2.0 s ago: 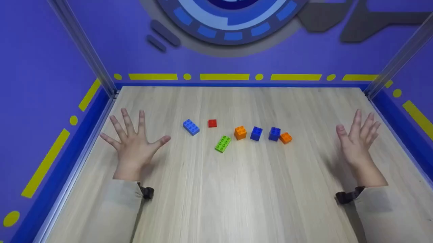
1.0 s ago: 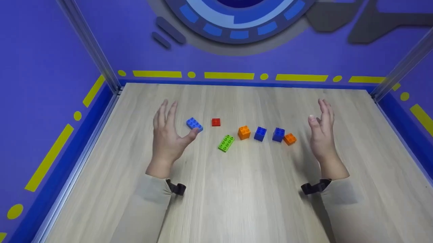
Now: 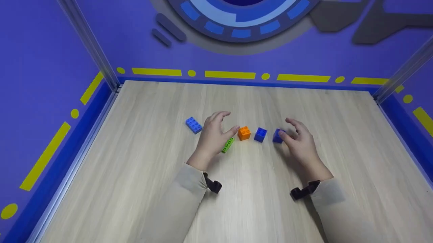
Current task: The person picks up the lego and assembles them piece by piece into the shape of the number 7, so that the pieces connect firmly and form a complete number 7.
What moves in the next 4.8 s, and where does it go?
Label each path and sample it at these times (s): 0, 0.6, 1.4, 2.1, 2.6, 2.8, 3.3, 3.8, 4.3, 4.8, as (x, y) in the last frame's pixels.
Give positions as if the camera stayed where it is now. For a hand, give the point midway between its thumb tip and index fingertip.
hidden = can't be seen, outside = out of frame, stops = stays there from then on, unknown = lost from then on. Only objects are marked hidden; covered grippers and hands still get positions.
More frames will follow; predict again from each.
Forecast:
dark blue square brick: (277, 136) (278, 135) (279, 135) (273, 136) (262, 148) (255, 157) (244, 170) (243, 174) stops
tall orange square brick: (244, 133) (244, 132) (245, 133) (247, 129) (245, 133) (247, 138) (248, 154) (247, 163) stops
left hand: (237, 123) (245, 133) (245, 134) (247, 131) (245, 136) (245, 142) (249, 156) (247, 165) (249, 168) (252, 169)
right hand: (285, 128) (282, 135) (282, 136) (274, 138) (263, 149) (256, 159) (244, 170) (246, 173) stops

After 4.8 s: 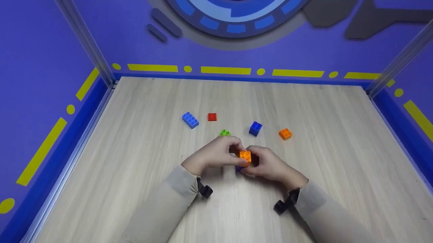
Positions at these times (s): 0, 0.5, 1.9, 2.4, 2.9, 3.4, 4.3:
dark blue square brick: (255, 128) (255, 128) (255, 128) (256, 129) (253, 126) (245, 131) (246, 147)
left hand: (248, 161) (247, 162) (256, 127) (258, 129) (255, 126) (245, 131) (248, 149)

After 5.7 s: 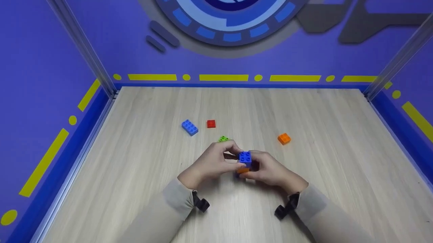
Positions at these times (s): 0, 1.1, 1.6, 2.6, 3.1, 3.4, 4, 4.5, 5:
lime green rectangular plate: (224, 139) (224, 139) (223, 144) (222, 142) (226, 138) (234, 142) (239, 152) (240, 155) (241, 155)
left hand: (245, 163) (246, 164) (225, 142) (223, 148) (226, 145) (233, 147) (239, 156) (241, 161) (241, 161)

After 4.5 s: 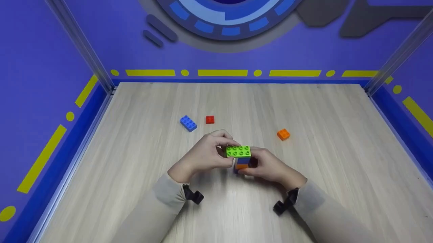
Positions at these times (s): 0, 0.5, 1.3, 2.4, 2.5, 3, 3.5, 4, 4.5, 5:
red square plate: (210, 119) (210, 119) (210, 119) (210, 119) (210, 119) (210, 119) (210, 120) (215, 124) stops
left hand: (239, 157) (240, 157) (243, 156) (244, 156) (243, 156) (241, 149) (216, 119) (214, 128) (218, 130) (219, 131)
right hand: (238, 166) (239, 163) (246, 153) stops

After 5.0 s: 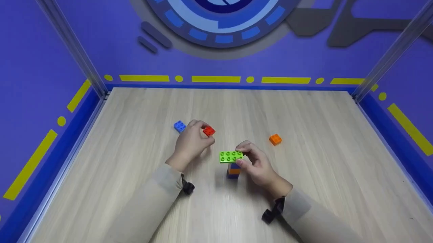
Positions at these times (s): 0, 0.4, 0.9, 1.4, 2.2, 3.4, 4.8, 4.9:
red square plate: (209, 131) (208, 138) (209, 146) (214, 154) stops
left hand: (213, 136) (214, 141) (216, 151) (221, 159) (223, 159) (225, 162) stops
right hand: (239, 159) (240, 159) (239, 159) (239, 159) (240, 159) (239, 148) (188, 129) (187, 131)

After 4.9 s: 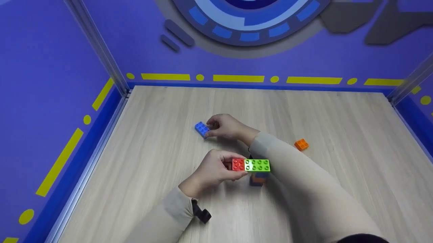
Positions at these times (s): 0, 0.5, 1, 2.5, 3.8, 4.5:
light blue rectangular brick: (202, 130) (203, 128) (214, 124) (247, 160) (246, 165) (247, 165)
right hand: (208, 133) (211, 135) (224, 131) (257, 163) (254, 170) (253, 169)

